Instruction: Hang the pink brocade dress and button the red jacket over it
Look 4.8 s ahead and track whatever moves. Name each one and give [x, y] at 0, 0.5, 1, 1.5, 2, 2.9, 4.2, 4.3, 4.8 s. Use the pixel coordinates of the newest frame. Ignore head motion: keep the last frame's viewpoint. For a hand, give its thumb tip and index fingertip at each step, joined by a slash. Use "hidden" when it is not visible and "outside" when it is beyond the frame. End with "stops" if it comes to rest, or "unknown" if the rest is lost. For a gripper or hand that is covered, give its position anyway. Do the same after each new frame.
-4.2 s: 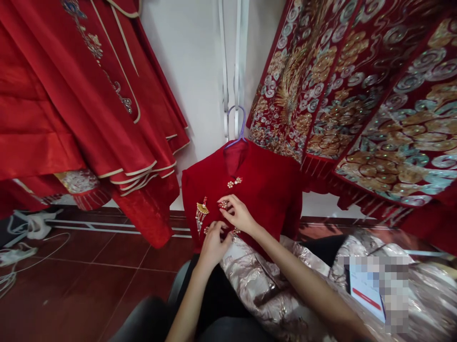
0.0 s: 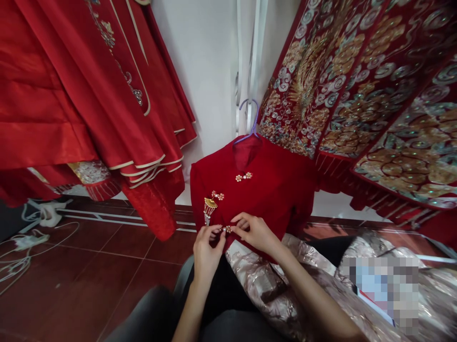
red jacket with gold clasps: [250, 194] [250, 194] [250, 193] [250, 193] [256, 195] [280, 187] [310, 207] [310, 208] [204, 215]
pink brocade dress: [268, 287] [268, 287] [268, 287] [268, 287] [268, 287] [268, 287] [267, 250] [267, 250] [266, 254]
left hand: [222, 233]/[222, 229] [224, 233]/[223, 231] [217, 200]/[220, 200] [218, 193]/[223, 195] [249, 179]/[248, 178] [224, 180]/[218, 188] [206, 154]/[204, 164] [204, 155]/[203, 166] [196, 183]/[197, 185]
right hand: [233, 226]/[232, 223] [229, 232]/[228, 229] [242, 234]/[239, 230] [240, 234]/[237, 230] [255, 243]/[250, 238] [248, 185]/[263, 168] [298, 172]/[298, 176] [302, 177]/[299, 178] [309, 190]/[310, 185]

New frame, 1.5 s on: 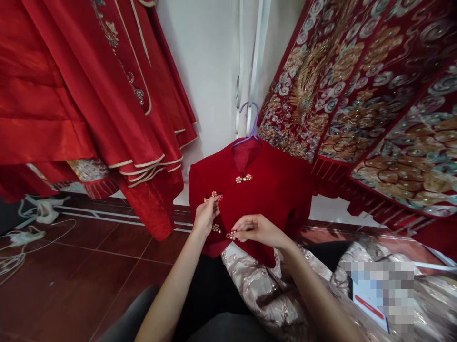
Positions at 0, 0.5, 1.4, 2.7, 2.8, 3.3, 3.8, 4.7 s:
red jacket with gold clasps: [248, 196] [253, 197] [278, 190] [307, 211] [307, 212] [201, 216] stops
pink brocade dress: [266, 287] [266, 287] [266, 287] [262, 253] [261, 253] [261, 256] stops
left hand: [217, 195]/[221, 197] [247, 181]/[246, 180] [222, 181]/[217, 189] [206, 155]/[203, 165] [204, 156]/[202, 167] [195, 184]/[195, 185] [206, 168]/[215, 173] [214, 169]/[218, 175]
right hand: [237, 237]/[234, 232] [251, 246]/[247, 240] [246, 188]/[262, 171] [296, 176]/[296, 179] [300, 180]/[297, 181] [307, 194]/[308, 189] [312, 203]/[315, 204] [301, 171]/[300, 158]

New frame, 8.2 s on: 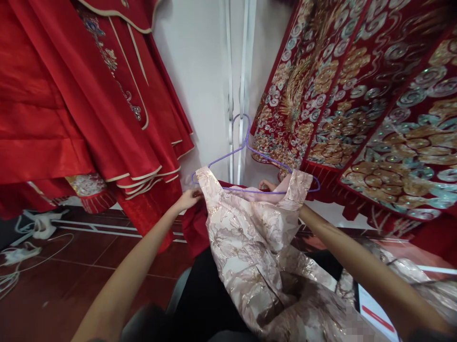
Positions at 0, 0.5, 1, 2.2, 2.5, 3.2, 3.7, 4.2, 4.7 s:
red jacket with gold clasps: [196, 222] [196, 211] [241, 179] [279, 200] [263, 199] [257, 215] [253, 215] stops
left hand: [205, 199]/[205, 195] [199, 174]/[198, 173] [196, 159]/[196, 158] [229, 182]/[225, 184] [238, 193]/[236, 187] [239, 195]/[237, 192] [242, 199]/[243, 194] [243, 196]/[245, 195] [242, 198]/[245, 190]

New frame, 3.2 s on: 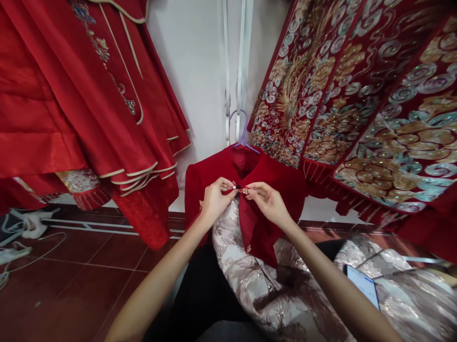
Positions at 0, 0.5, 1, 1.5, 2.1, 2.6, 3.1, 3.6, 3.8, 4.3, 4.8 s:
red jacket with gold clasps: [253, 209] [250, 209] [249, 210] [247, 210] [247, 198] [246, 198] [245, 197] [245, 196] [245, 196] [244, 198] [245, 200]
left hand: [236, 190]/[234, 188] [239, 194]/[239, 189] [239, 191]/[242, 190] [239, 193]/[241, 186] [245, 226]/[250, 217] [204, 208]/[204, 207] [211, 205]/[209, 201] [215, 202]/[213, 198] [214, 201]/[213, 198] [213, 230]/[212, 228] [217, 237]/[212, 231]
right hand: [249, 192]/[248, 188] [246, 188]/[241, 184] [243, 189]/[245, 180] [242, 200]/[247, 183] [241, 230]/[239, 218] [230, 211]/[223, 206] [223, 207]/[221, 201] [220, 200]/[216, 194] [219, 198]/[215, 194] [240, 220]/[236, 219] [234, 235]/[234, 231]

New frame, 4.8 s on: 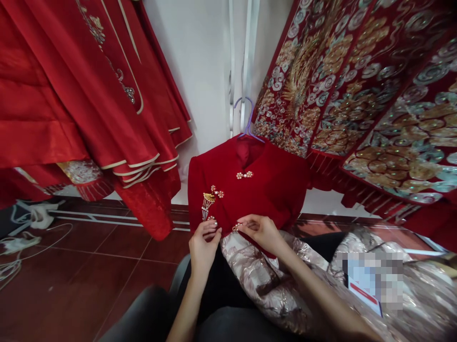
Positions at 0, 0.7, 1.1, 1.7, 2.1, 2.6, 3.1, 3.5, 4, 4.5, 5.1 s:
left hand: [220, 229]/[215, 222] [217, 225]/[213, 220] [217, 226]/[215, 221] [219, 226]/[220, 222] [220, 227]/[217, 226] [216, 194]/[217, 194] [214, 192]/[216, 194] [212, 191]/[217, 192] [218, 188]/[223, 193] [249, 178]/[248, 177] [248, 175]/[248, 176]
right hand: [238, 226]/[237, 223] [220, 220]/[219, 219] [221, 220]/[219, 219] [226, 223]/[224, 220] [223, 224]/[223, 222] [239, 230]/[237, 226] [236, 231]/[234, 227] [235, 231]/[234, 228] [238, 232]/[236, 228] [255, 240]/[251, 235] [251, 168]/[248, 158]

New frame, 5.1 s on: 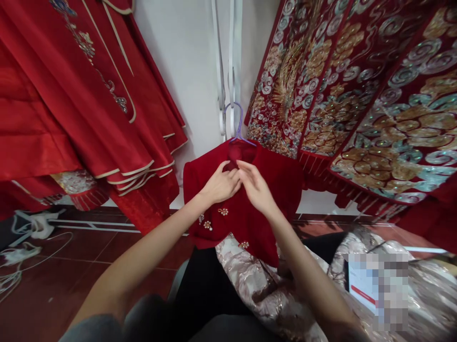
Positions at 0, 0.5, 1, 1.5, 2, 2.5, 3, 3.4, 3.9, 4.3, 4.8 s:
red jacket with gold clasps: [243, 199] [238, 163] [242, 160] [241, 167] [239, 169] [193, 221] stops
pink brocade dress: [260, 285] [260, 285] [260, 285] [260, 285] [260, 285] [252, 251] stops
left hand: [239, 180]/[239, 181] [203, 166]/[194, 174] [197, 163]/[199, 160] [195, 166]/[198, 165] [181, 176]/[190, 169] [175, 155]/[187, 159] [199, 162]/[198, 163] [181, 177]/[182, 174] [201, 184]/[206, 181] [192, 167]/[197, 173] [191, 166]/[197, 173]
right hand: [241, 173]/[239, 163] [268, 179]/[283, 162] [277, 170]/[286, 158] [280, 172]/[286, 170] [296, 175]/[292, 174] [291, 186]/[281, 185] [294, 163]/[289, 162] [303, 173]/[302, 173] [282, 197]/[279, 198] [300, 182]/[302, 183] [311, 183]/[310, 184]

